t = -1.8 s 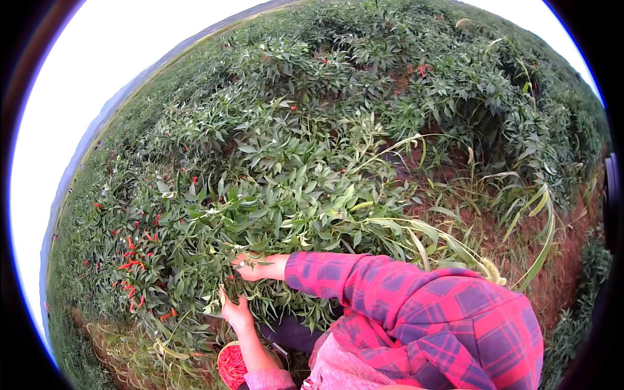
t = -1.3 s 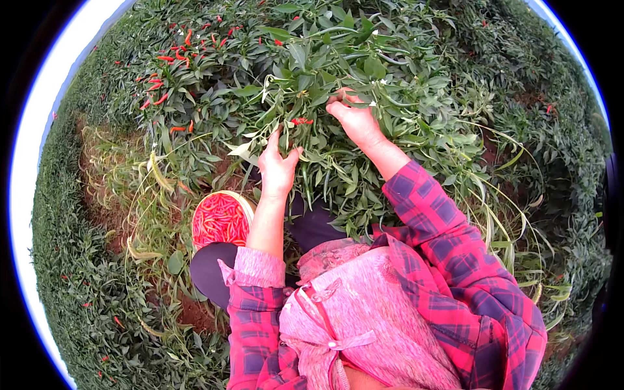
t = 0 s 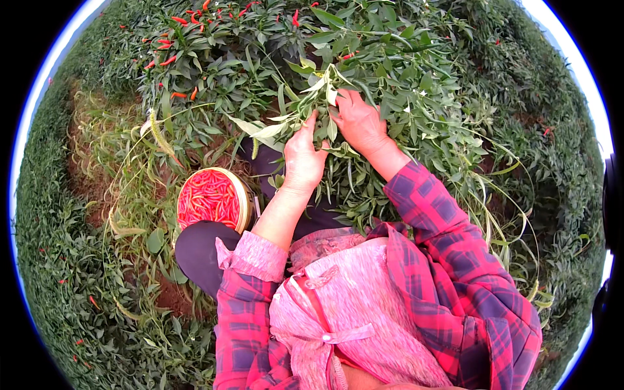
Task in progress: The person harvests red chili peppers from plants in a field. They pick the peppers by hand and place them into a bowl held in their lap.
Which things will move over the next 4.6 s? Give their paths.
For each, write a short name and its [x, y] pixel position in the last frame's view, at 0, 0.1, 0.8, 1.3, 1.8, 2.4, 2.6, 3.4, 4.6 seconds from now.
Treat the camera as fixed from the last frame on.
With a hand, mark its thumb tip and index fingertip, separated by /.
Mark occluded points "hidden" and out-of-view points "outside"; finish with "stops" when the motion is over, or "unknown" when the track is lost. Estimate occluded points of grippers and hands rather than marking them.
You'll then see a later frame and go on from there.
leafy green chili plant: [356, 93] [353, 94] [333, 93] [345, 101] [354, 140] [362, 145] [364, 146] [361, 145] [351, 144]
small red chili pepper: [347, 57] [347, 57] [347, 57] [347, 57] [347, 57] [347, 57] hidden hidden [330, 67]
left hand: [324, 145]/[314, 112] [322, 144]/[312, 113] [273, 122]/[268, 107] [319, 176]/[316, 158] [319, 201]/[309, 183] [332, 109]/[336, 103] [331, 113]/[335, 106] [319, 126]/[327, 121] [304, 99]/[308, 93]
right hand: [333, 115]/[336, 98] [333, 118]/[335, 104] [345, 66]/[347, 75] outside [355, 158]/[355, 146] [344, 173]/[347, 166] [344, 176]/[348, 170] [341, 177]/[344, 174] [330, 89]/[333, 91]

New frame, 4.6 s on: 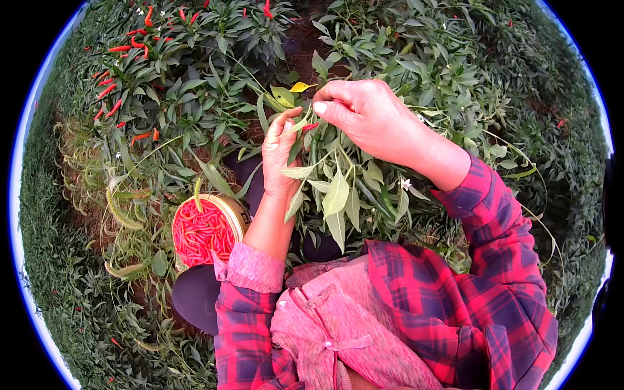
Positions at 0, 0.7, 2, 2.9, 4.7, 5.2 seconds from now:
leafy green chili plant: [351, 171] [338, 176] [358, 174] [361, 168] [357, 167] [353, 157]
red chili pepper: [267, 9] [267, 9] [267, 9] [267, 9] [265, 23] hidden
left hand: [289, 121]/[294, 108] [274, 127]/[289, 112] [372, 193]/[356, 141] stops
right hand: [320, 117]/[324, 113] [294, 132]/[297, 130] [270, 18]/[273, 24] [279, 26]/[289, 27] [257, 18]/[261, 23] outside

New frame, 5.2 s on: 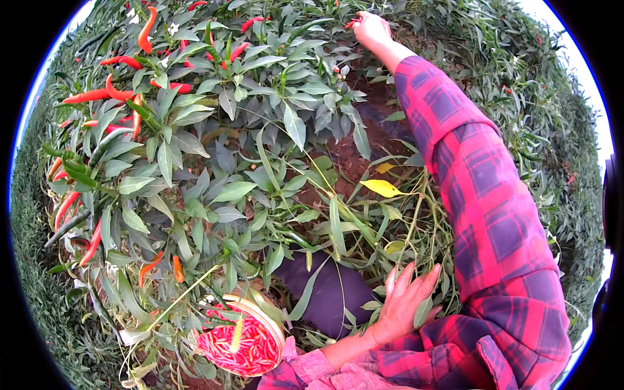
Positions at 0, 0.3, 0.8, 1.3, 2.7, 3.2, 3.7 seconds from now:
leafy green chili plant: [424, 278] [419, 278] [424, 279] [428, 277] [424, 284] [419, 283] [406, 292]
red chili pepper: [351, 23] [343, 29] [360, 26] [281, 8] [287, 48] hidden hidden
red chili pepper: [251, 22] [251, 22] [251, 22] [251, 22] [264, 36] [222, 52] hidden
red chili pepper: [239, 51] [239, 51] [239, 51] [239, 51] [239, 51] [210, 29] [226, 46]
left hand: [435, 306]/[434, 264] [434, 305]/[434, 264] [432, 306]/[434, 265] [431, 301]/[428, 265] [431, 301]/[428, 265] [430, 298]/[428, 264] [419, 303]/[425, 276]
right hand: [354, 24]/[357, 17] [343, 32]/[350, 30] [353, 32]/[358, 35] [268, 4]/[265, 7] [253, 24]/[255, 37] [194, 56]/[214, 53] [227, 63]/[233, 66]

